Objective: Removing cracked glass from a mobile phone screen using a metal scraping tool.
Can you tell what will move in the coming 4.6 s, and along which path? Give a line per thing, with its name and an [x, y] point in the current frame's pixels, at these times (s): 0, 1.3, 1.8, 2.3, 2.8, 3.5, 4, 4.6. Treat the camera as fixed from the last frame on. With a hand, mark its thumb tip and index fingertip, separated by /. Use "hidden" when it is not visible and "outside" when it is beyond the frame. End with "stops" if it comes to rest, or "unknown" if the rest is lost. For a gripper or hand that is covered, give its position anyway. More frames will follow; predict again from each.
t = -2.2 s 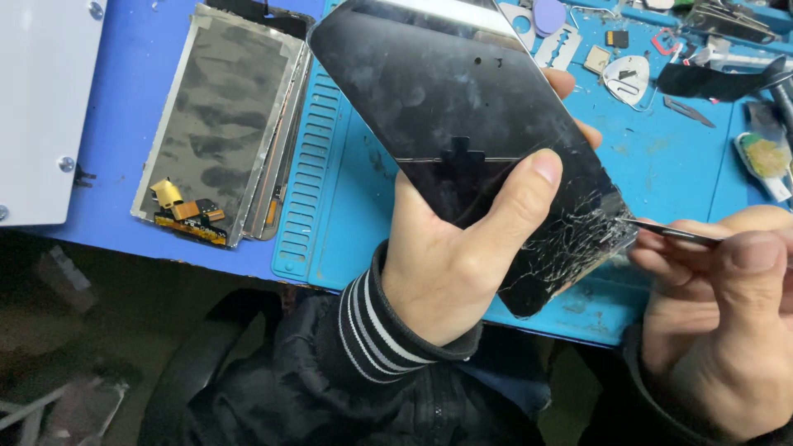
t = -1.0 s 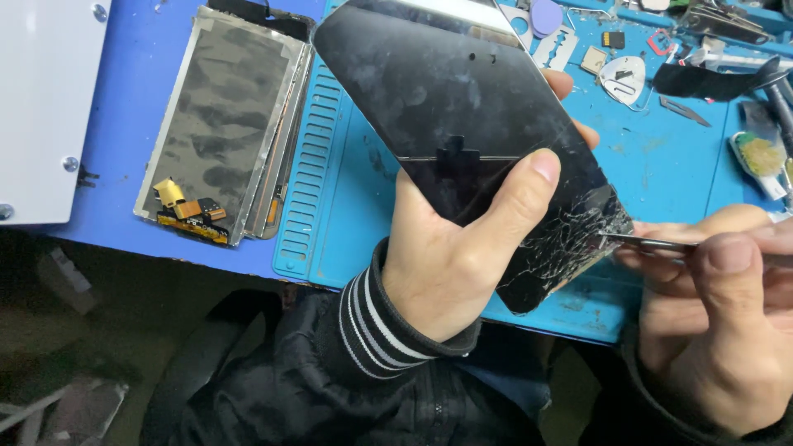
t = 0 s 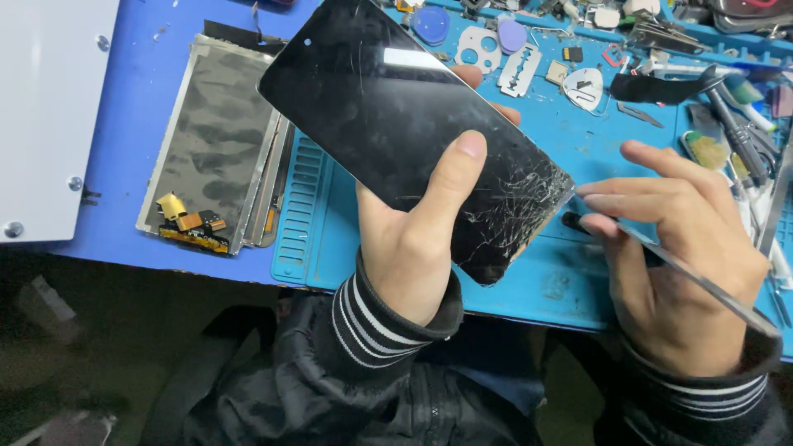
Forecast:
cracked black phone screen: [415, 136] [434, 136] [433, 139] [431, 139] [436, 139] [439, 141] stops
thin metal scraping scalpel: [675, 264] [697, 224] [685, 225] [683, 223] [691, 228] [693, 222] [679, 230] [694, 216]
left hand: [480, 151]/[458, 80] [511, 172]/[505, 99] [512, 180]/[505, 99] [509, 176]/[500, 98] [507, 172]/[497, 101] stops
right hand: [590, 221]/[597, 214] [724, 215]/[729, 192] [693, 211]/[719, 197] [690, 209]/[718, 193] [695, 215]/[714, 200] [700, 213]/[717, 195] [684, 216]/[705, 207] [711, 209]/[730, 191]

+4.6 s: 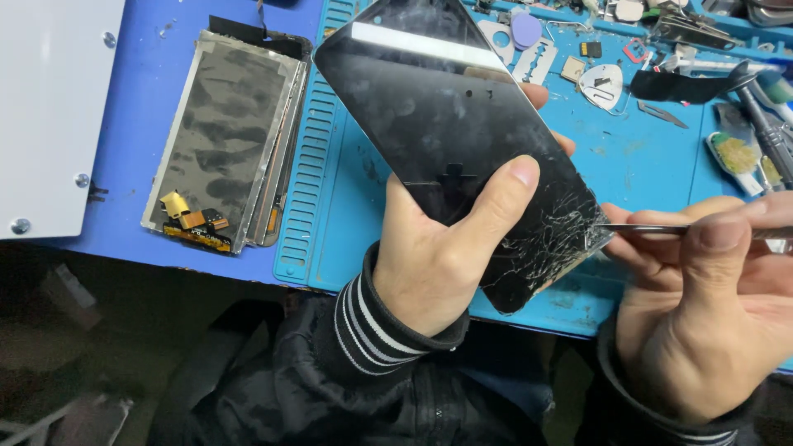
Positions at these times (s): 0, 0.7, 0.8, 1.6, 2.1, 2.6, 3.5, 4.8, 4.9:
cracked black phone screen: [463, 144] [469, 147] [469, 147] [466, 150] [465, 149] [468, 145] [435, 139] [442, 155] [444, 158]
thin metal scraping scalpel: [719, 230] [723, 234] [724, 230] [704, 243] [709, 234] [702, 235] [741, 236] [752, 255] [786, 261]
left hand: [533, 179]/[520, 102] [534, 181]/[535, 116] [533, 182]/[535, 113] [530, 184]/[529, 121] [525, 179]/[523, 105] [530, 186]/[537, 116] [494, 159]/[472, 76] [492, 158]/[480, 85] [495, 159]/[482, 86]
right hand: [739, 225]/[758, 206] [727, 221]/[746, 207] [733, 218]/[752, 203] [693, 225]/[728, 209] [699, 217]/[720, 209] [682, 221]/[718, 209] [739, 219]/[742, 210] [661, 232]/[664, 183] [693, 232]/[684, 188]

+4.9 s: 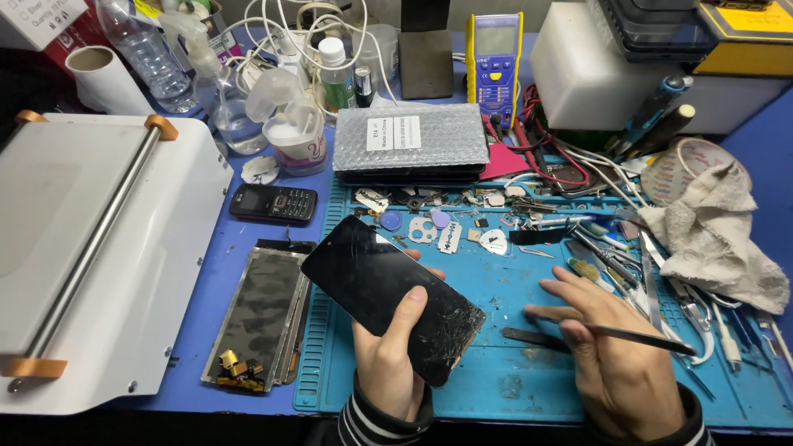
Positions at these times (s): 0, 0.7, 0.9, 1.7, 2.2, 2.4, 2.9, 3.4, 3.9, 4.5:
thin metal scraping scalpel: [619, 333] [580, 319] [580, 330] [584, 337] [593, 339] [590, 334] [585, 342] [578, 345] [611, 345] [582, 342]
left hand: [421, 297]/[410, 254] [419, 308]/[410, 259] [422, 309]/[414, 261] [428, 312]/[417, 263] [431, 312]/[422, 263] [433, 311]/[423, 261] [435, 313]/[424, 262] [432, 313]/[422, 265] stops
right hand: [560, 323]/[551, 295] [563, 314]/[567, 304] [569, 333]/[570, 317] [592, 341]/[572, 343] [597, 329]/[580, 335] [595, 325]/[571, 334] [589, 330]/[571, 337] [582, 335]/[575, 342] [617, 334]/[583, 343] [587, 325]/[579, 341]

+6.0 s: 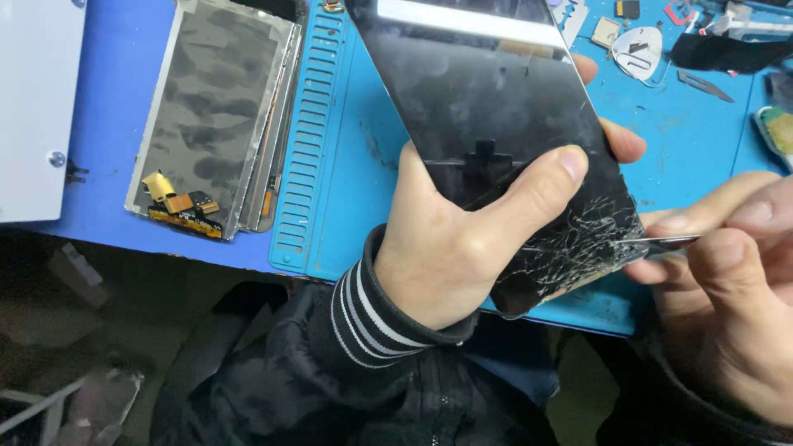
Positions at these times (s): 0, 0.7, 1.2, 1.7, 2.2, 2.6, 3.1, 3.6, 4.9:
cracked black phone screen: [492, 121] [450, 109] [453, 107] [439, 97] [472, 108] [457, 128] [463, 126] stops
thin metal scraping scalpel: [719, 238] [734, 270] [747, 251] [772, 257] [707, 310] [740, 286] [788, 275] [753, 240] outside
left hand: [575, 169]/[579, 66] [563, 154]/[553, 55] [568, 145]/[535, 28] [558, 118]/outside [573, 124]/[544, 3] [541, 137]/[507, 38] [549, 136]/[516, 37] [553, 137]/[517, 37] [555, 136]/[518, 22]
right hand: [730, 236]/[743, 205] [691, 246]/[740, 244] [769, 258]/[768, 239] [684, 204]/[739, 208] [656, 243]/[698, 231] [654, 231]/[693, 214] [676, 218]/[731, 217] [676, 198]/[729, 196] [737, 207]/[749, 172]

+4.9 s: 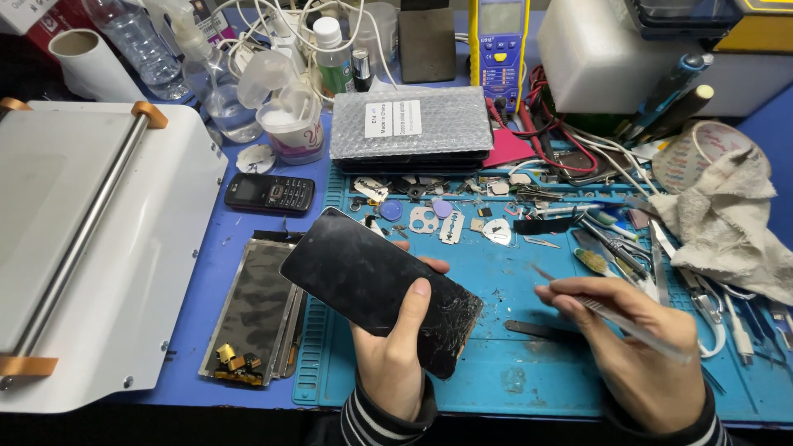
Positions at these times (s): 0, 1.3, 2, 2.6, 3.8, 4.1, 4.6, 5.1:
thin metal scraping scalpel: [613, 316] [605, 334] [678, 331] [613, 290] [602, 326] [595, 299] [573, 302] [571, 300]
left hand: [424, 289]/[397, 245] [422, 287]/[395, 245] [422, 287]/[399, 245] [433, 286]/[419, 243] [424, 309]/[422, 266] [399, 302]/[395, 260] [403, 303]/[398, 259] [406, 304]/[400, 256]
right hand: [562, 308]/[559, 288] [551, 326]/[533, 288] [601, 307]/[599, 304] [613, 289]/[595, 266] [613, 338]/[601, 329] [609, 317]/[595, 314] [548, 296]/[561, 292] [574, 294]/[563, 285]

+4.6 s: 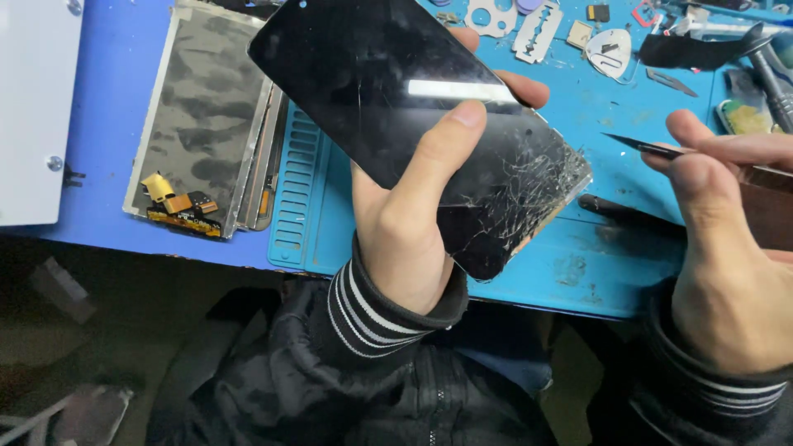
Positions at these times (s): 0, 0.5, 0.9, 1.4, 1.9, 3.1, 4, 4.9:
cracked black phone screen: [419, 116] [419, 118] [430, 126] [440, 125] [432, 114] [422, 117] [423, 117] [424, 125]
thin metal scraping scalpel: [719, 166] [721, 162] [733, 144] [712, 226] [710, 240] [676, 231] [664, 229] [666, 231]
left hand: [474, 126]/[469, 39] [480, 130]/[471, 36] [496, 146]/[492, 64] [504, 140]/[509, 59] [496, 132]/[510, 77] [507, 145]/[499, 68] [519, 151]/[509, 63] [509, 143]/[493, 66]
right hand: [680, 151]/[701, 147] [745, 153]/[707, 137] [768, 177]/[754, 129] [766, 204]/[728, 199] [719, 250]/[709, 253] [695, 230]/[669, 216] [682, 219]/[668, 195] [676, 228]/[679, 194]

